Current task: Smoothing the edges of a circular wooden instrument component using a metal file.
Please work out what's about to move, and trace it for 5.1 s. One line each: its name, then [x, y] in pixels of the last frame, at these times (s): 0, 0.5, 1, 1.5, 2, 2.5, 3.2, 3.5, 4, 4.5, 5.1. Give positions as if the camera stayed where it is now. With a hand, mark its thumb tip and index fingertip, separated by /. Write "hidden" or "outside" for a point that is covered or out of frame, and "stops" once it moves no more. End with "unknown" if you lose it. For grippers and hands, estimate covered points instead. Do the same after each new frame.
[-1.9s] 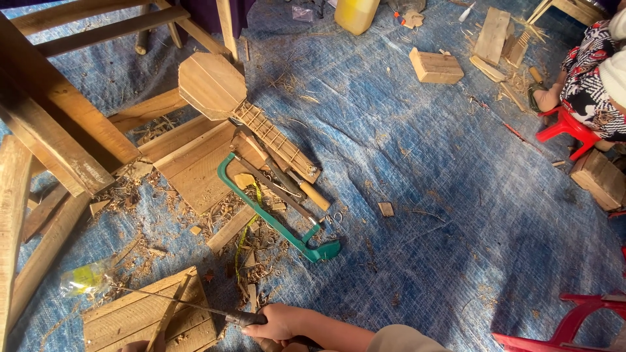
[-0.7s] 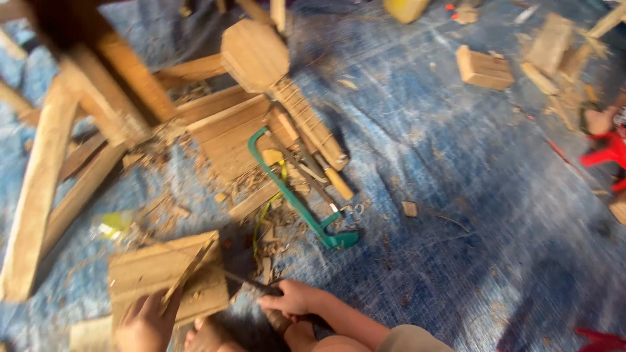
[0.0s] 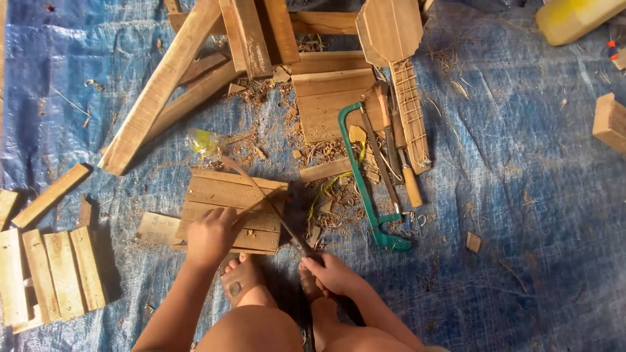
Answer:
long hooked metal blade with dark handle: [296, 238] [309, 209] [294, 229] [298, 238] [343, 201] [308, 240] [306, 230] [298, 238] [297, 232] [293, 233] [294, 244]
thin round wooden piece with short neck: [245, 214] [242, 215] [247, 208] [254, 213] [258, 215] [256, 219] [256, 213] [252, 212] [248, 206] [241, 213] [244, 223]
left hand: [244, 216]/[227, 225] [236, 218]/[222, 228] [239, 216]/[224, 226] [253, 213]/[237, 218] [255, 223]/[246, 221] [256, 226]/[247, 226] [252, 222]/[243, 224] [248, 216]/[234, 222] [243, 213]/[228, 219] stops
right hand: [308, 261]/[306, 273] [320, 250]/[321, 262] [309, 258]/[307, 272] [303, 276]/[301, 274] [341, 242]/[336, 236] [316, 265]/[318, 277] [318, 254]/[321, 274] [310, 260]/[314, 275] [306, 257]/[306, 268] [306, 260]/[307, 276] [307, 261]/[309, 279]

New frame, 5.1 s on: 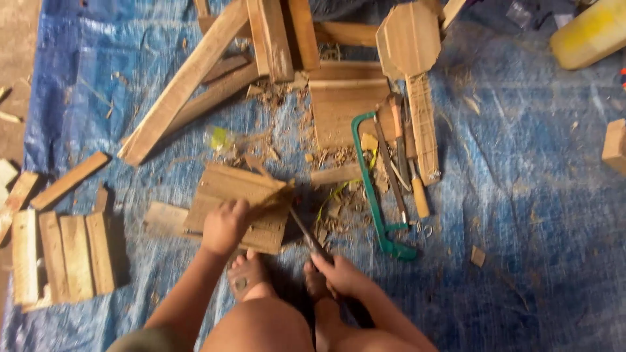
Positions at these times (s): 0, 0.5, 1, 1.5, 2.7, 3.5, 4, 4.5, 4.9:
long hooked metal blade with dark handle: [306, 235] [315, 212] [311, 222] [310, 222] [327, 202] [317, 219] [309, 225] stops
thin round wooden piece with short neck: [259, 209] [261, 203] [268, 197] [270, 200] [258, 198] stops
right hand: [318, 252]/[318, 270] [324, 242]/[326, 253] [317, 250]/[314, 267] [319, 248]/[318, 264] [336, 247]/[333, 254] [325, 245]/[325, 260] [316, 255]/[315, 273] [318, 253]/[310, 266] [314, 255]/[313, 264]

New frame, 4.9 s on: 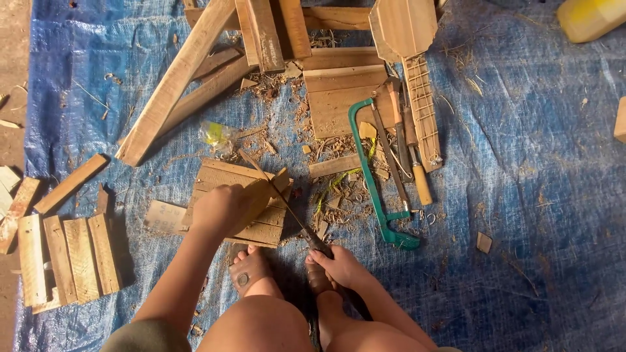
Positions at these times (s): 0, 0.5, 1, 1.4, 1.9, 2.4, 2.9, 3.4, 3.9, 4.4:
long hooked metal blade with dark handle: [305, 228] [311, 223] [304, 231] [306, 231] [308, 227] [328, 204] [305, 228] [303, 224] [304, 235] [306, 231]
left hand: [255, 196]/[237, 206] [261, 201]/[249, 202] [259, 200]/[250, 207] [259, 203]/[249, 209] [256, 200]/[249, 208] [258, 194]/[246, 204] [256, 198]/[242, 207] [255, 198]/[244, 205] [259, 200]/[248, 205] [259, 204]/[249, 209]
right hand: [312, 255]/[313, 265] [321, 248]/[324, 267] [318, 257]/[320, 267] [320, 257]/[315, 270] [318, 257]/[316, 266] [336, 249]/[337, 248] [314, 254]/[320, 267] stops

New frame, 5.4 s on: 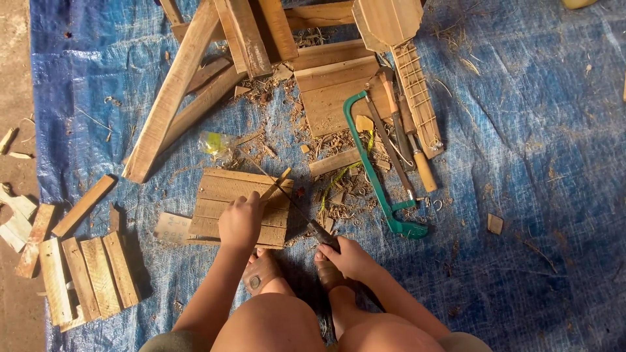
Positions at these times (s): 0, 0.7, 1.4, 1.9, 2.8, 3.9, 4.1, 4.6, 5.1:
long hooked metal blade with dark handle: [309, 221] [308, 207] [306, 221] [329, 189] [307, 227] [311, 225] [310, 227] [318, 206] [312, 225]
right hand: [323, 246]/[333, 255] [326, 240]/[327, 247] [319, 248]/[323, 259] [331, 226]/[330, 232] [317, 258]/[320, 265] [319, 245]/[330, 260] [321, 244]/[326, 264] [328, 234]/[328, 248] [319, 246]/[323, 263]

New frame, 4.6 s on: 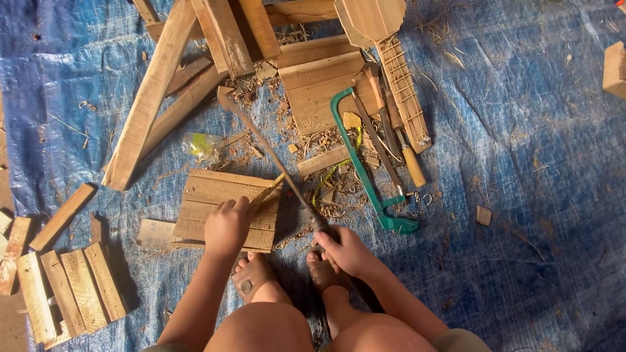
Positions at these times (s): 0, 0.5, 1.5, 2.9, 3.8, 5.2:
long hooked metal blade with dark handle: [307, 206] [302, 225] [319, 200] [307, 221] [308, 221] [302, 222]
thin round wooden piece with short neck: [256, 202] [256, 204] [265, 204] [245, 225] [238, 205] [251, 200]
left hand: [255, 209]/[243, 212] [255, 210]/[241, 213] [262, 213]/[252, 218] [243, 209]/[228, 207] [250, 227]/[251, 206] [248, 204]/[249, 197]
right hand: [318, 234]/[319, 248] [310, 246]/[315, 262] [324, 230]/[324, 240] [315, 242]/[319, 259] [320, 245]/[324, 262] [315, 241]/[322, 259]

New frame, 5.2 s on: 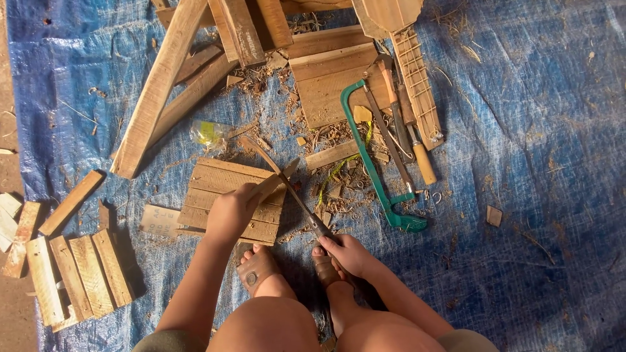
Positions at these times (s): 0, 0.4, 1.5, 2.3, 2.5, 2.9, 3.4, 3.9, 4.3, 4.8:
long hooked metal blade with dark handle: [311, 217] [309, 220] [313, 222] [312, 219] [314, 218] [313, 221] [311, 212] [314, 204] [319, 219] [310, 212]
thin round wooden piece with short neck: [259, 194] [260, 193] [267, 201] [263, 196] [263, 196] [266, 194] [260, 190] [260, 180] [262, 193] [252, 192]
left hand: [256, 198]/[257, 190] [253, 198]/[255, 191] [268, 202]/[262, 202] [260, 200]/[259, 197] [260, 198]/[258, 196] [257, 203]/[253, 199] [252, 205]/[249, 195] [252, 192]/[240, 204] [257, 199]/[251, 201] [251, 200]/[246, 203]
right hand: [323, 237]/[330, 256] [321, 241]/[325, 259] [325, 239]/[328, 259] [324, 243]/[328, 258] [324, 242]/[327, 256] [320, 251]/[328, 260] [320, 244]/[327, 254] [321, 238]/[325, 245] [322, 247]/[326, 257] [318, 247]/[324, 250]

